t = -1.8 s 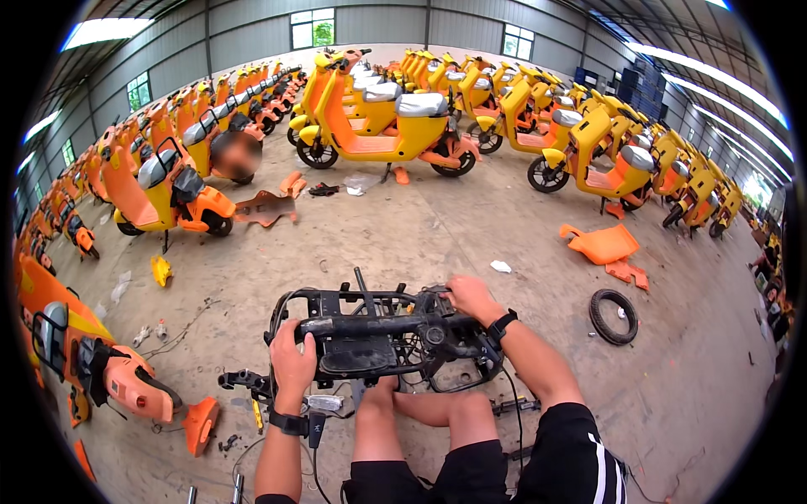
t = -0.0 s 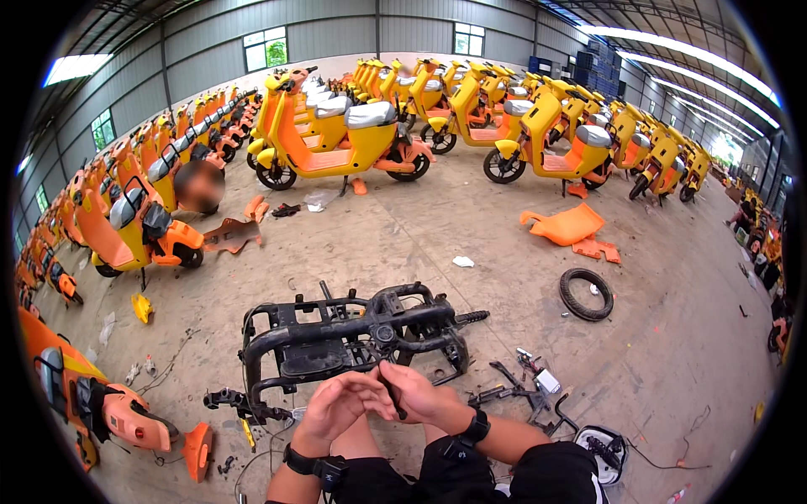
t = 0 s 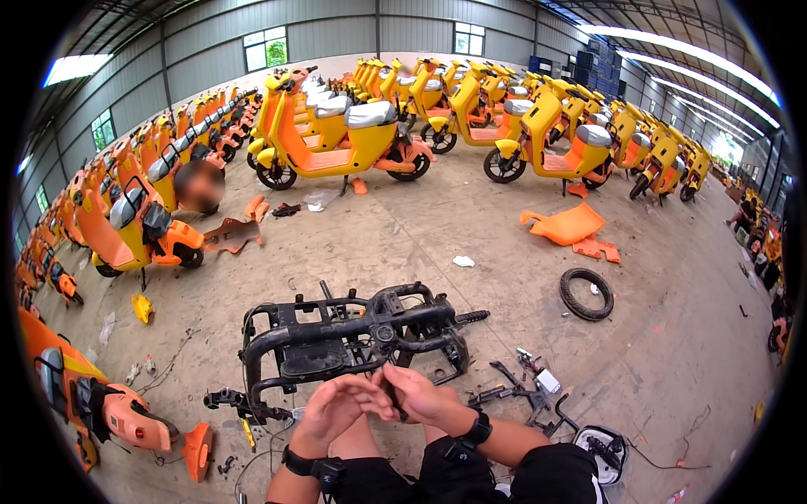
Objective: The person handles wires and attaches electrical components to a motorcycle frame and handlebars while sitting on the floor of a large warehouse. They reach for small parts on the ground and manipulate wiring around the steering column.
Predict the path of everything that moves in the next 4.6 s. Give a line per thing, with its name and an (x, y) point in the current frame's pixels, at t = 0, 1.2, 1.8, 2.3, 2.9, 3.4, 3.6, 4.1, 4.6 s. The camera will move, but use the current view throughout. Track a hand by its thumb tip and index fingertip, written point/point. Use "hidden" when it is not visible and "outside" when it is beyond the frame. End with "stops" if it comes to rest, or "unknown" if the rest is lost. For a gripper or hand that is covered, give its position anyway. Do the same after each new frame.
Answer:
metal wrench: (393, 398) (342, 406) (500, 365) (719, 373) (755, 315) (564, 297) (446, 278) (391, 285) (388, 287)
left hand: (323, 379)/(371, 389) (400, 436)/(463, 471) (201, 419)/(212, 411) (183, 465)/(187, 454) (166, 468)/(168, 460) (210, 340)/(205, 328) (252, 333)/(251, 324) (261, 338)/(262, 330) (266, 339)/(267, 333)
right hand: (389, 364)/(374, 383) (361, 410)/(356, 425) (516, 353)/(500, 360) (728, 357)/(725, 353) (768, 306)/(768, 297) (554, 270)/(554, 268) (444, 280)/(445, 287) (392, 289)/(404, 295) (392, 293)/(403, 295)

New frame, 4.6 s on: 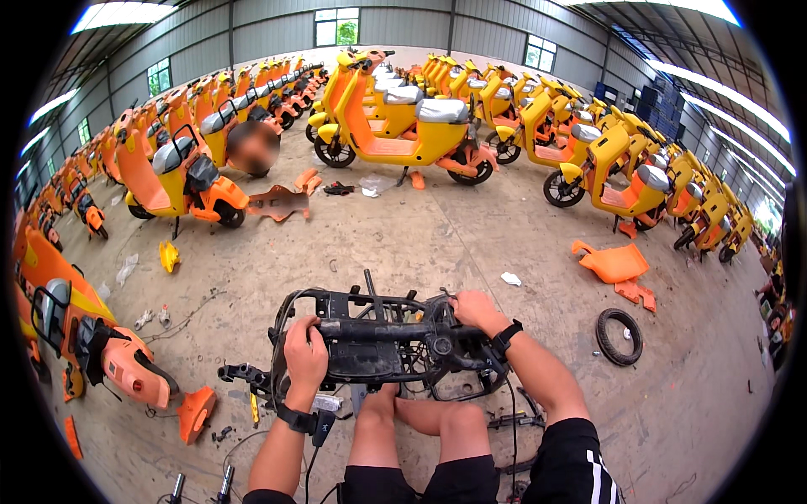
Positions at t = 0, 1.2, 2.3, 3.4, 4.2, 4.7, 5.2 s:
metal wrench: (448, 295) (478, 290) (474, 318) (475, 306) (490, 282) hidden hidden
right hand: (451, 302)/(461, 306) (503, 284)/(485, 287) (480, 317)/(477, 318) (491, 302)/(487, 305) (497, 277)/(492, 276) unknown

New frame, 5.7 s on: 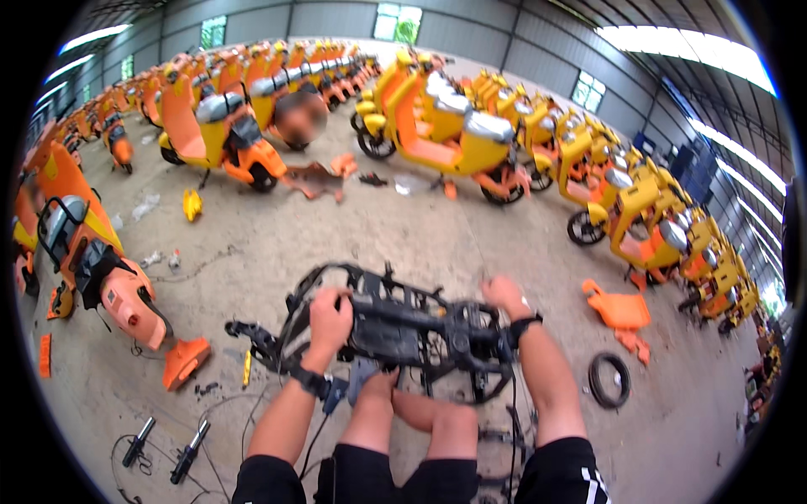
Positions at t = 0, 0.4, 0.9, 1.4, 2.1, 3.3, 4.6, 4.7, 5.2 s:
metal wrench: hidden (479, 294) (474, 298) (476, 296) (472, 296) (495, 381) (548, 416) (543, 417) (509, 427)
left hand: (345, 298)/(348, 294) (350, 298)/(354, 294) (349, 299)/(352, 292) (349, 296)/(350, 289) (344, 296)/(345, 289) (332, 281)/(332, 267) (529, 415)/(526, 344) (526, 429)/(532, 362) (484, 444)/(491, 390)
right hand: (482, 284)/(492, 287) (479, 300)/(488, 305) (473, 305)/(485, 306) (473, 302)/(485, 307) (469, 303)/(479, 307) (506, 362)/(485, 370) (542, 408)/(543, 385) (534, 409)/(536, 382) (501, 420)/(504, 391)

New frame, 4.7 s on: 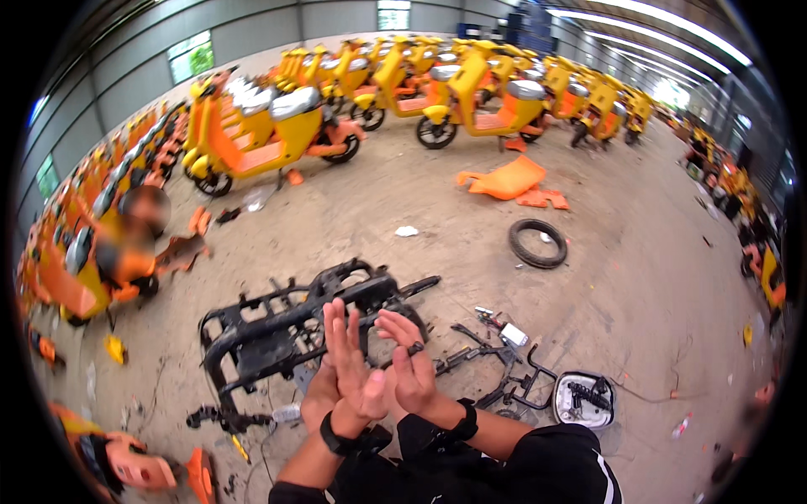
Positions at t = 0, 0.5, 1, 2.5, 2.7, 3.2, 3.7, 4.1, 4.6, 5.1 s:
metal wrench: (415, 349) (389, 375) (386, 379) (351, 285) (346, 298) (346, 296) (347, 300) (361, 308) (374, 266) (389, 260)
left hand: (387, 376)/(337, 315) (367, 405)/(323, 359) (351, 383)/(312, 335) (228, 342)/(230, 332) (227, 341)/(231, 332) (224, 341)/(230, 333) (223, 341)/(231, 335) (215, 343)/(225, 336) (255, 301)/(262, 292) (305, 275)/(313, 270)
right hand: (398, 348)/(384, 322) (374, 374)/(358, 347) (373, 374)/(354, 353) (361, 290)/(359, 285) (360, 292)/(358, 289) (358, 293)/(357, 293) (359, 292)/(354, 295) (370, 327)/(361, 319) (377, 293)/(369, 284) (392, 273)/(384, 272)

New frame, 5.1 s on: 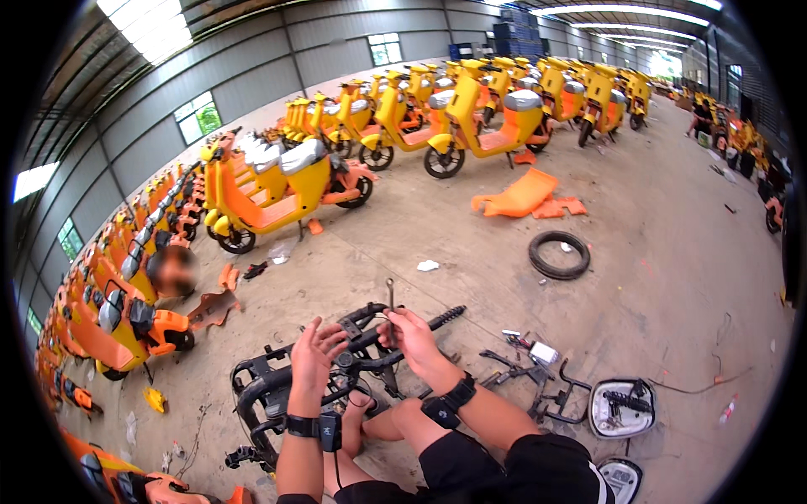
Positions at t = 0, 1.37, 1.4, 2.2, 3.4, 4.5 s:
metal wrench: (391, 302) (206, 465) (210, 467) (308, 377) hidden (332, 346)
left hand: (314, 324)/(324, 318) (209, 475)/(219, 470) (216, 478)/(225, 471) (303, 355)/(311, 359) (336, 317)/(316, 325) (342, 322)/(332, 340)
right hand: (394, 314)/(388, 314) (496, 413)/(485, 413) (493, 411)/(483, 411) (409, 308)/(398, 307) (410, 310)/(402, 308) (413, 310)/(408, 305)

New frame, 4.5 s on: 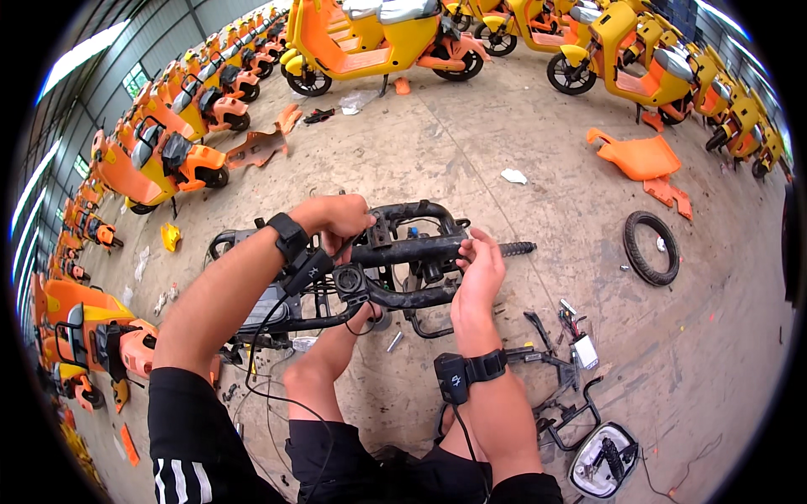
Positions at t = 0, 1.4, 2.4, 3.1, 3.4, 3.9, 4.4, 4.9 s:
metal wrench: (343, 248) (369, 249) (377, 249) (378, 243) (404, 239) (410, 226) (382, 171) (360, 178)
left hand: (370, 219)/(348, 239) (380, 219)/(370, 241) (360, 210)/(378, 204) (354, 218)/(383, 214) (371, 230)/(382, 214) (402, 236)/(401, 221) (386, 184)/(388, 145) (372, 187)/(356, 167)
right hand: (477, 242)/(472, 231) (458, 239)/(451, 229) (385, 274)/(391, 260) (383, 283)/(385, 269) (426, 260)/(433, 244) (441, 244)/(455, 228) (450, 242)/(462, 226) (447, 241)/(451, 229)

